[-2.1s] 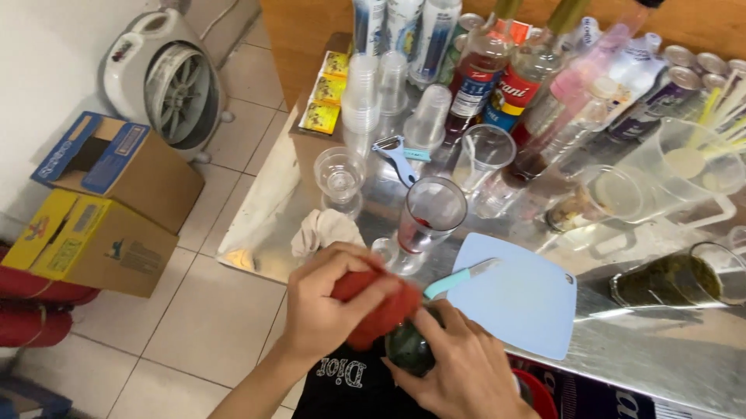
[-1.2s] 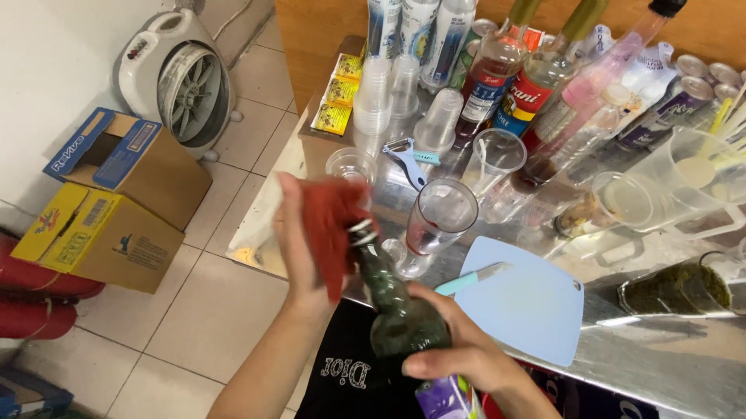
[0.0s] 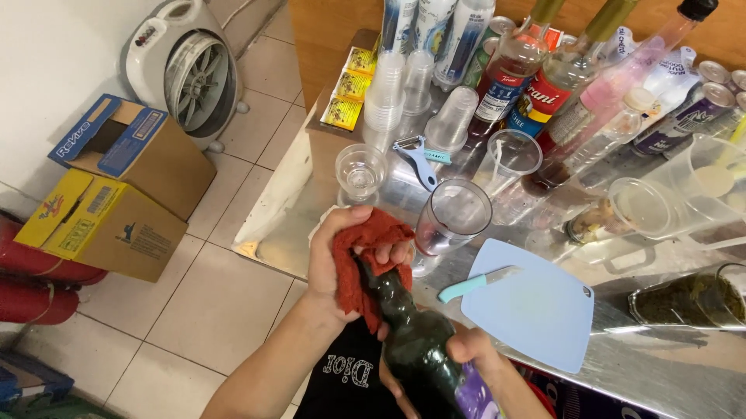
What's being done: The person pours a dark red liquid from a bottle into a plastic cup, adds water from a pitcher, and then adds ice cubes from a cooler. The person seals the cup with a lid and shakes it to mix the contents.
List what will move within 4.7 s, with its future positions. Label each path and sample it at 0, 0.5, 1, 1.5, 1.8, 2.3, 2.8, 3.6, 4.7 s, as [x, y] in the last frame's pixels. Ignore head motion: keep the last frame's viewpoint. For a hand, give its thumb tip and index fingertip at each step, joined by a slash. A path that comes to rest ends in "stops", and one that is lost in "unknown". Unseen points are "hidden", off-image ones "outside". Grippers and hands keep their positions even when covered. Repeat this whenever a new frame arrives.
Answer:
dark green syrup bottle: [424, 353] [432, 348] [454, 362] [508, 405] [558, 402] [590, 392] [507, 358] [505, 373] [580, 314]
red cloth: [364, 254] [374, 242] [406, 261] [488, 293] [425, 216] [339, 198] [365, 217] stops
left hand: [365, 207]/[357, 250] [374, 191]/[372, 233] [400, 197]/[376, 250] [445, 214]/[437, 251] [376, 115]/[388, 193] [329, 166]/[339, 177] [435, 248]/[440, 221] [543, 305]/[560, 236] [544, 214]/[518, 111]
right hand: [446, 354]/[381, 335] [438, 355]/[388, 307] [469, 391]/[441, 314] outside/[461, 357] outside/[530, 383] outside/[565, 352] [480, 381]/[502, 318] outside/[479, 350] [571, 354]/[572, 259]

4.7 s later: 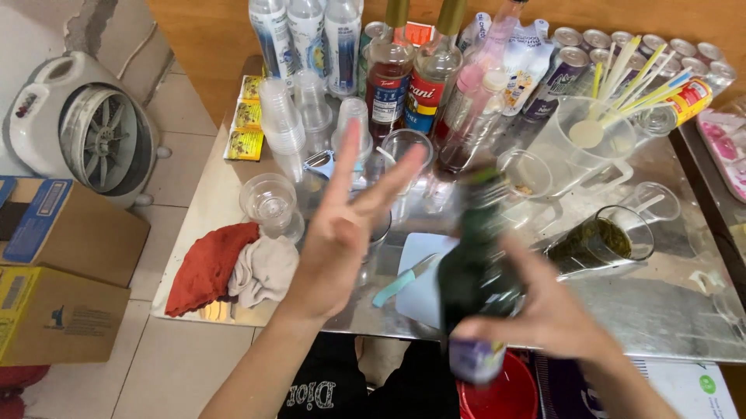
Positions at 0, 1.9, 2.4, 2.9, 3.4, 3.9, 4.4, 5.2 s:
dark green syrup bottle: [480, 285] [534, 102] stops
red cloth: [207, 265] [209, 266] [160, 330] [191, 330] [174, 287] [220, 248] [223, 271] [223, 271]
white cloth: [265, 270] [265, 270] [265, 270] [265, 270] [265, 270] [262, 259] [279, 295] [266, 271]
left hand: [344, 230]/[353, 124] [174, 278]/[178, 256] [129, 332]/[127, 318] [172, 331]/[162, 298] [91, 264]/[145, 273] [211, 272]/[197, 231] [244, 274]/[260, 287] [335, 266]/[325, 242]

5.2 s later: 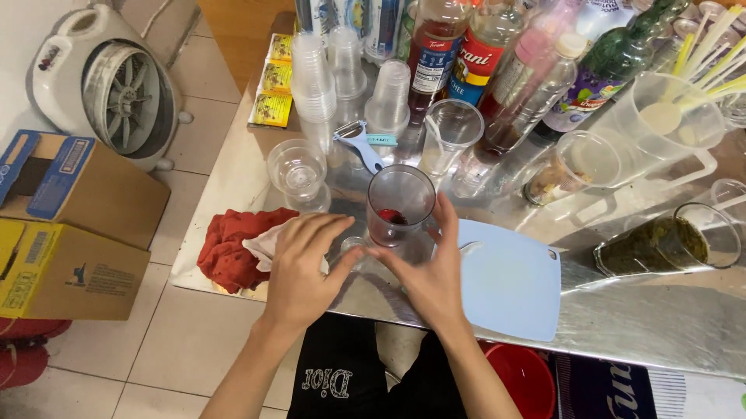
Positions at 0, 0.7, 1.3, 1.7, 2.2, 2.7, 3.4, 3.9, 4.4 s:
clear plastic shaker cup: [400, 206] [460, 269] [554, 307] [553, 296] [583, 239] [585, 216] [591, 218] [507, 281] [468, 324]
clear plastic pitcher: [655, 130] [655, 130] [655, 130] [655, 130] [655, 130] [641, 133] [742, 115] [655, 238] [618, 293]
left hand: [361, 248]/[350, 221] [362, 278]/[362, 264] [496, 337]/[485, 266] [581, 347]/[551, 252] [617, 285]/[567, 192] [624, 251]/[560, 169] [629, 264]/[579, 168] [539, 335]/[497, 226] [494, 379]/[455, 272]
right hand: [371, 251]/[441, 192] [427, 292]/[485, 231] [513, 331]/[576, 277] [534, 347]/[597, 258] [722, 169]/outside [663, 162]/[686, 179] outside outside outside/[737, 321]

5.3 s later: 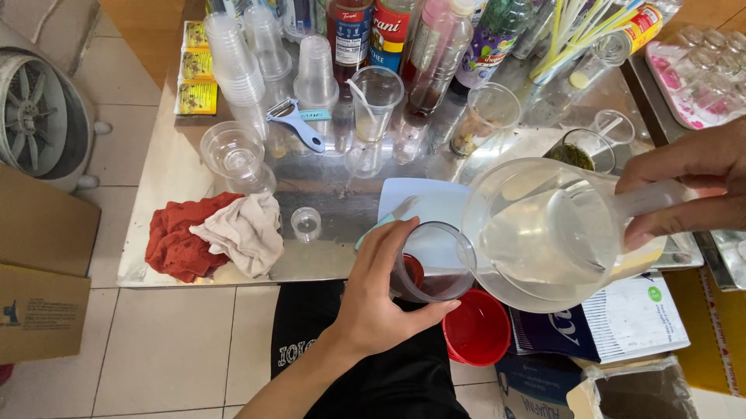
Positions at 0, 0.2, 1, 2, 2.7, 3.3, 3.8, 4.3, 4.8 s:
clear plastic shaker cup: [432, 263] [436, 263] [437, 259] [438, 261] [434, 260] [416, 226] [355, 157] [363, 181] [344, 180]
clear plastic pitcher: [548, 235] [552, 235] [551, 231] [549, 233] [546, 236] [565, 223] [620, 139] [686, 39] [571, 64]
left hand: [454, 304]/[416, 223] [457, 305]/[421, 221] [457, 303]/[422, 219] [457, 302]/[422, 222] [455, 302]/[421, 220] [429, 265]/[404, 183] [387, 187]/[334, 123] [391, 211]/[334, 142] [375, 208]/[318, 145]
right hand: [632, 241]/[623, 232] [629, 243]/[630, 231] [634, 243]/[631, 230] [618, 246]/[632, 234] [622, 252]/[626, 236] [662, 238]/[649, 208] unknown

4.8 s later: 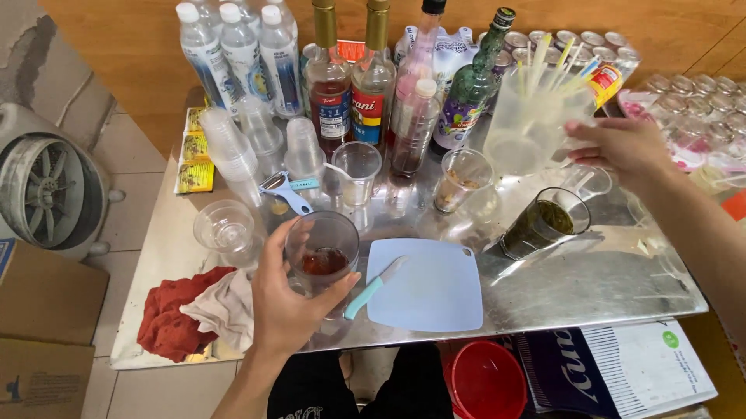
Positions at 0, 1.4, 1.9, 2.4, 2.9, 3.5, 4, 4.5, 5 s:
clear plastic shaker cup: [322, 251] [344, 260] [345, 260] [414, 293] [471, 273] outside hidden hidden hidden
clear plastic pitcher: [536, 122] [519, 137] stops
left hand: [351, 277]/[297, 219] [371, 290]/[319, 234] [322, 206]/[316, 184] [332, 297]/[337, 279] [440, 289]/[435, 250] unknown
right hand: [569, 129]/[586, 128] [400, 298]/[406, 252] [320, 296]/[355, 232] [377, 324]/[420, 258] [432, 300]/[488, 235] outside unknown

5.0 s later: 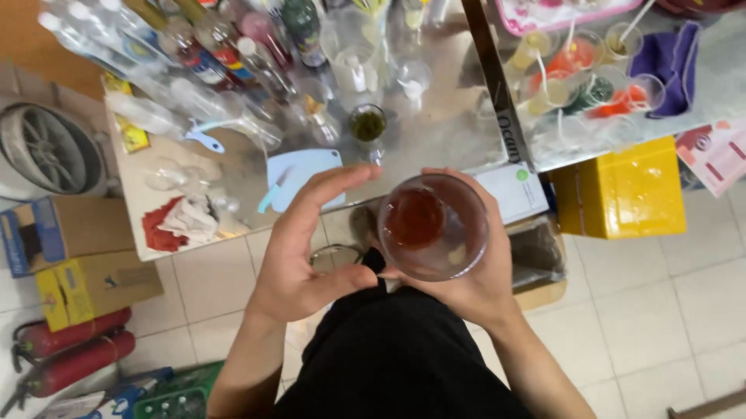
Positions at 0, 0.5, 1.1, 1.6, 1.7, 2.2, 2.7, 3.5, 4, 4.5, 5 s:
clear plastic shaker cup: [430, 226] outside outside outside outside outside outside [740, 321] [721, 317] [654, 273] [681, 243]
yellow cooler lid: [641, 187] [641, 187] [641, 187] [641, 187] [641, 187] [641, 187] [641, 187] [641, 180] [610, 254] [532, 252] [635, 224]
left hand: [375, 280]/[366, 177] outside/[507, 406] outside outside outside outside outside outside/[719, 296] [745, 332]/[703, 292] [671, 290]/[640, 255] [692, 260]/[674, 224]
right hand: [390, 282]/[447, 175] outside/[554, 392] outside outside outside outside/[709, 409] [653, 246]/[630, 253] [652, 221]/[636, 223] [630, 304]/[623, 295] [569, 305]/[563, 299] [658, 260]/[677, 231]

